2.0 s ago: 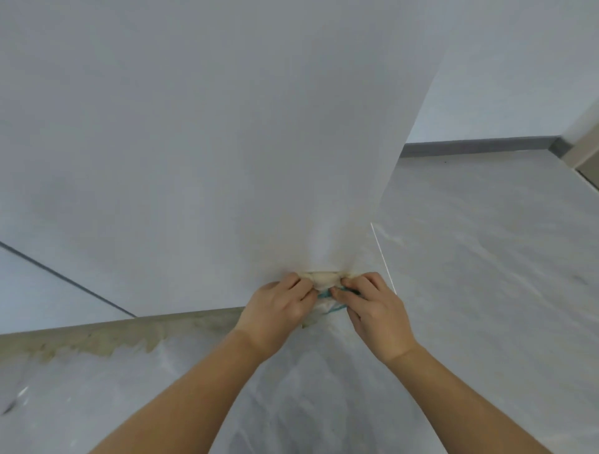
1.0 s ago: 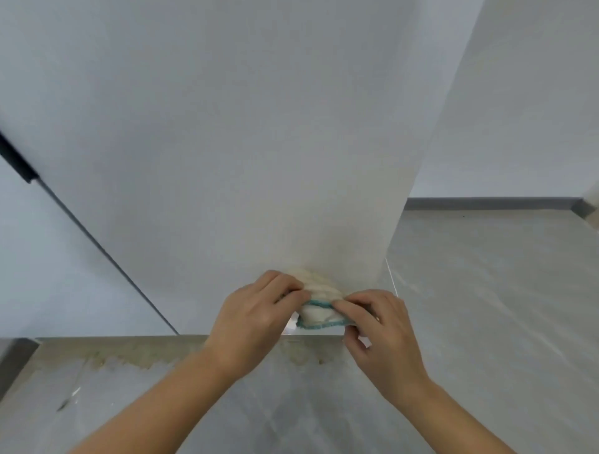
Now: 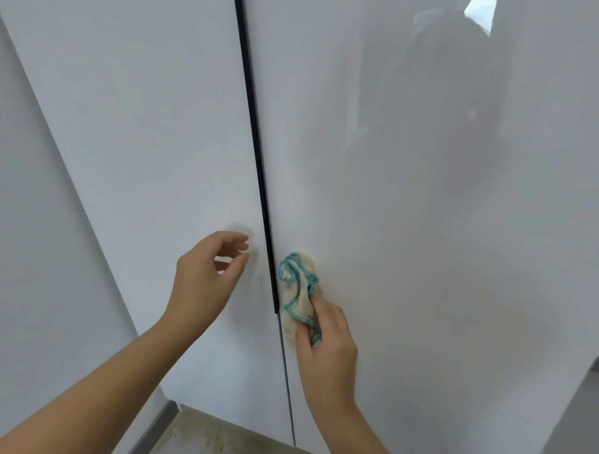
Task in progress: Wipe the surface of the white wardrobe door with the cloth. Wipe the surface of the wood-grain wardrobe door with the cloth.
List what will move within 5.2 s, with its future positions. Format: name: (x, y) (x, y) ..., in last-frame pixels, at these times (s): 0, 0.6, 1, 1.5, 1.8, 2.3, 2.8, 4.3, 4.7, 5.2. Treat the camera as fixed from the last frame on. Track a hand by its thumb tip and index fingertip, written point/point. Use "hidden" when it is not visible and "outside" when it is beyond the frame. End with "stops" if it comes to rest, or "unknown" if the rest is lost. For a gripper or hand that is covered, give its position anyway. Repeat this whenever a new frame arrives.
cream cloth with teal trim: (299, 295) (274, 241) (262, 170) outside outside hidden hidden hidden hidden hidden
left hand: (243, 255)/(248, 240) (255, 244)/(263, 236) (247, 155)/(252, 141) outside outside unknown
right hand: (302, 322)/(307, 289) (284, 266)/(280, 239) (259, 190)/(265, 175) outside outside unknown

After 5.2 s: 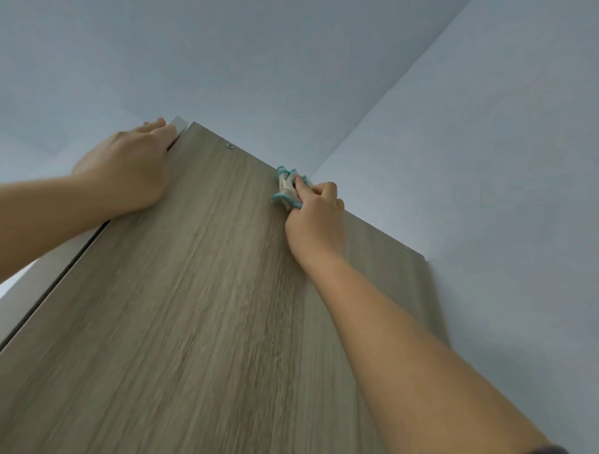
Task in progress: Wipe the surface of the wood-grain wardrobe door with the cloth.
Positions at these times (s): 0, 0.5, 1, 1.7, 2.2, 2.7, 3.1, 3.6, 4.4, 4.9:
cream cloth with teal trim: (291, 189) (368, 226) (416, 257) (379, 237) (222, 165) (169, 171) (262, 195) (375, 258) (417, 301) (265, 234)
left hand: (151, 156)/(168, 159) (150, 151)/(178, 141) (153, 146)/(178, 130) (153, 162)/(177, 152) (152, 146)/(188, 134) (135, 157)/(169, 129) (130, 173)/(169, 141) (129, 169)/(164, 149) (132, 170)/(167, 157) (136, 159)/(170, 145)
right hand: (304, 207)/(301, 170) (378, 243)/(377, 215) (423, 275)/(425, 252) (378, 246)/(387, 236) (222, 179)/(229, 148) (160, 185)/(174, 156) (272, 213)/(267, 179) (382, 278)/(378, 248) (417, 317)/(421, 295) (257, 250)/(269, 218)

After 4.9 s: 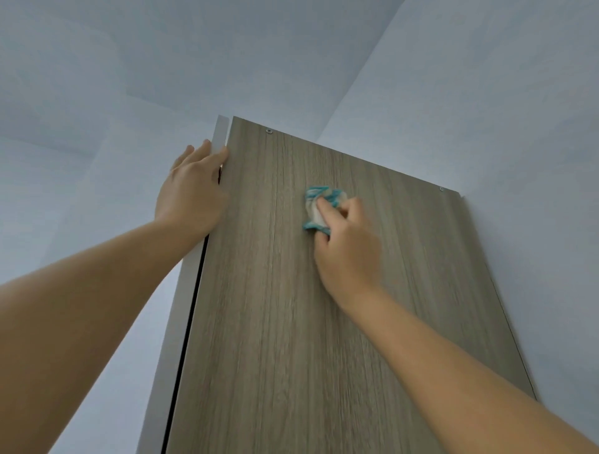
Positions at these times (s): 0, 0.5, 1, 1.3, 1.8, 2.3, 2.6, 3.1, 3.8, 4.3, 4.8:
cream cloth with teal trim: (323, 208) (223, 226) (330, 245) (421, 258) (489, 278) (448, 290) (334, 297) (216, 326) (352, 317) (497, 341) (496, 350)
left hand: (209, 167)/(227, 146) (206, 171)/(225, 147) (213, 189)/(221, 159) (218, 194)/(222, 162) (217, 195)/(223, 164) (216, 196)/(222, 167) (214, 197)/(222, 167) (214, 199)/(221, 171) (211, 238)/(211, 202) stops
right hand: (320, 223)/(323, 193) (223, 255)/(219, 220) (342, 267)/(328, 239) (434, 286)/(418, 253) (500, 306)/(493, 272) (447, 309)/(449, 280) (329, 327)/(333, 285) (220, 362)/(217, 327) (357, 343)/(356, 324) (511, 377)/(508, 347) (501, 378)/(503, 357)

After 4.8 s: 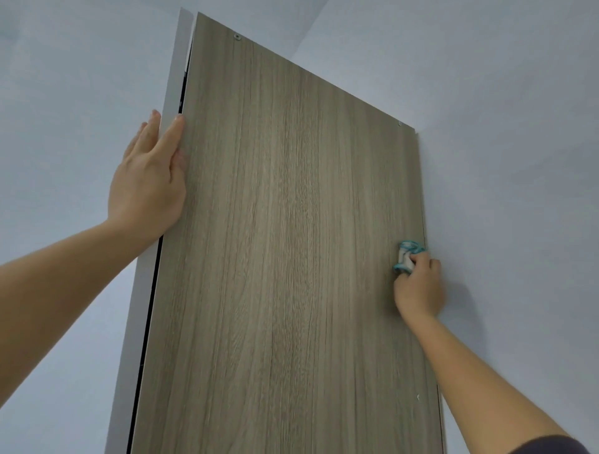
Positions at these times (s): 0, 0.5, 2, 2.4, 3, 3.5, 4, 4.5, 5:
cream cloth with teal trim: (409, 256) (289, 258) (412, 285) (420, 288) (295, 318) (132, 416) (275, 383) (417, 354) (411, 370)
left hand: (178, 145)/(178, 111) (176, 146)/(176, 112) (175, 207)/(171, 166) (172, 207)/(168, 166) (169, 210)/(166, 166) (165, 210)/(164, 171) (153, 273)/(156, 230) stops
right hand: (407, 275)/(413, 262) (284, 274)/(288, 262) (414, 313)/(418, 293) (424, 311)/(424, 291) (289, 337)/(293, 323) (136, 427)/(136, 424) (274, 393)/(278, 384) (417, 380)/(418, 357) (409, 394)/(412, 374)

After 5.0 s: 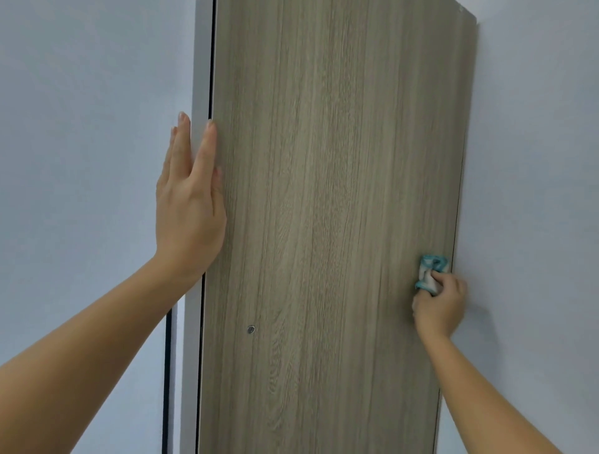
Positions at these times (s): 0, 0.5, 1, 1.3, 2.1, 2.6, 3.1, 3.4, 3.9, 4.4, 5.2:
cream cloth with teal trim: (431, 274) (270, 296) (234, 354) (338, 319) (445, 295) (389, 332) (226, 384) (203, 423) (357, 357) (439, 328) (402, 357)
left hand: (208, 167)/(204, 122) (206, 168)/(204, 122) (204, 177)/(205, 134) (205, 237)/(202, 195) (208, 251)/(202, 209) (208, 251)/(203, 207) (209, 254)/(205, 210) (206, 271)/(205, 227) (209, 331)/(202, 288) stops
right hand: (426, 293)/(430, 277) (270, 311)/(268, 294) (235, 357)/(237, 356) (345, 332)/(342, 320) (446, 315)/(451, 302) (386, 357)/(392, 331) (230, 402)/(224, 380) (213, 424)/(209, 421) (355, 375)/(359, 357) (441, 348)/(445, 334) (398, 373)/(407, 357)

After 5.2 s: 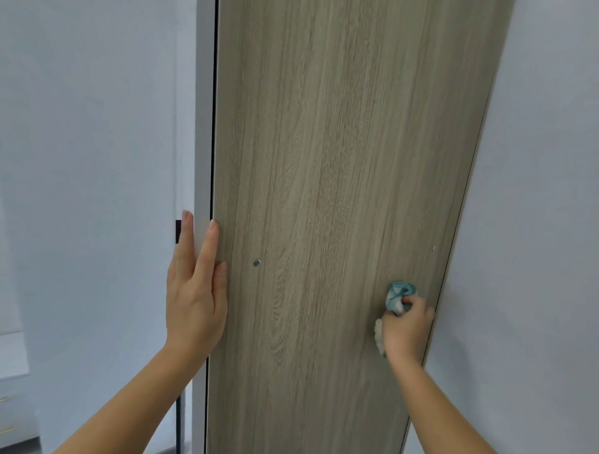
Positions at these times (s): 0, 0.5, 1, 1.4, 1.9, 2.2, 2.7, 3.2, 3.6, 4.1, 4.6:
cream cloth with teal trim: (398, 301) (243, 355) (263, 374) (377, 322) (433, 312) (405, 310) (243, 329) (214, 264) (226, 208) (227, 234) (231, 242)
left hand: (219, 263)/(211, 220) (219, 262)/(212, 222) (214, 280)/(210, 242) (213, 299)/(206, 262) (215, 301)/(206, 264) (215, 302)/(206, 263) (198, 296)/(185, 254) (193, 284)/(192, 245) (181, 282)/(189, 246) (187, 284)/(187, 245) (187, 288)/(189, 249)
right hand: (392, 315)/(402, 302) (236, 370)/(243, 350) (261, 379)/(266, 365) (370, 341)/(378, 322) (427, 332)/(432, 315) (394, 324)/(408, 307) (248, 348)/(246, 320) (220, 287)/(219, 259) (231, 236)/(231, 205) (228, 259)/(230, 232) (234, 261)/(233, 236)

